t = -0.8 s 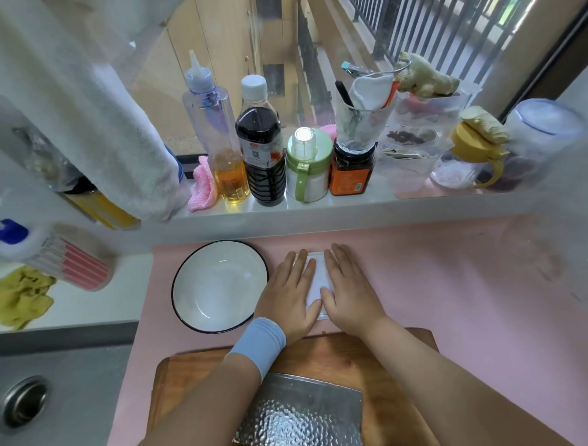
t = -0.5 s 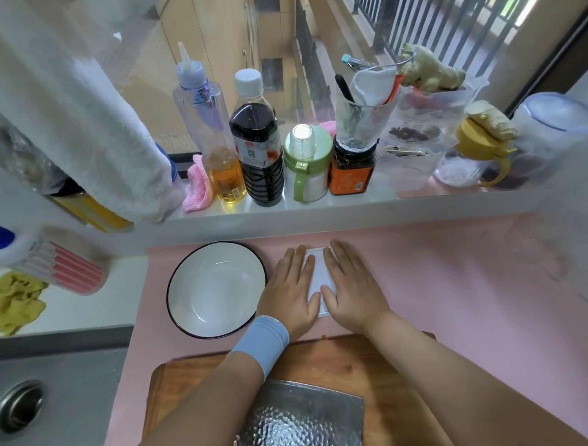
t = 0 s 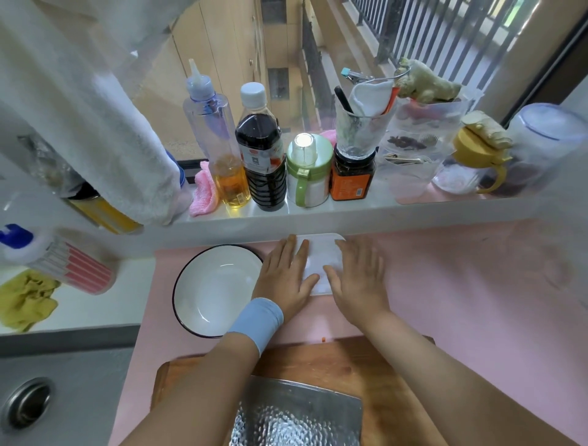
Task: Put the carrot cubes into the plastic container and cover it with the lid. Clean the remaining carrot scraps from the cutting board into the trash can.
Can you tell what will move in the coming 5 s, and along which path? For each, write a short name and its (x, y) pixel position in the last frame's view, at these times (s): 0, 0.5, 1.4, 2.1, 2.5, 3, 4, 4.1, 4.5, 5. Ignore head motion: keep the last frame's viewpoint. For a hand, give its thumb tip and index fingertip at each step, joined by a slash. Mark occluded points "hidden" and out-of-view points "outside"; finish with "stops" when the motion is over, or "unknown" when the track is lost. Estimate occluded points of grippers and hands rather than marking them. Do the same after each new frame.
hammered steel cleaver with dark handle: (301, 417) (301, 417) (301, 417) (357, 420) outside outside outside outside outside outside
left hand: (314, 273)/(303, 242) (301, 333)/(310, 325) (296, 402)/(301, 395) outside outside outside/(286, 411) outside/(221, 445) outside outside outside
right hand: (329, 267)/(339, 247) (313, 331)/(339, 324) (341, 414)/(343, 428) outside outside outside outside outside outside outside

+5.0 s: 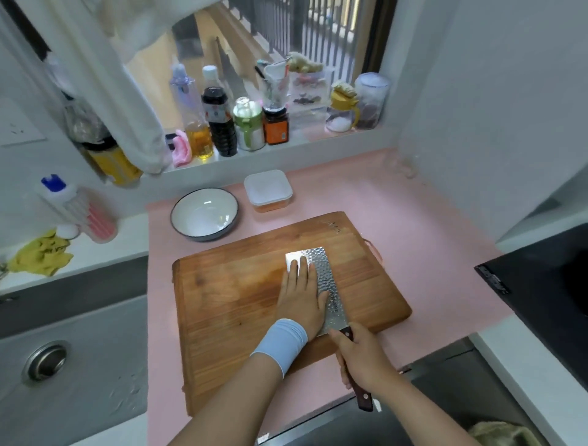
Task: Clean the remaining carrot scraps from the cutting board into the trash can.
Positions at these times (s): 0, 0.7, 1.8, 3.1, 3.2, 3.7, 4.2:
hammered steel cleaver with dark handle: (325, 294) outside outside outside outside (379, 312) (280, 288)
left hand: (326, 288)/(311, 260) outside outside (583, 400)/(577, 382) (553, 377)/(559, 365) (357, 323)/(352, 301) (259, 309)/(261, 300)
right hand: (332, 329)/(338, 343) outside outside outside outside (414, 334)/(388, 308) (327, 289)/(293, 283)

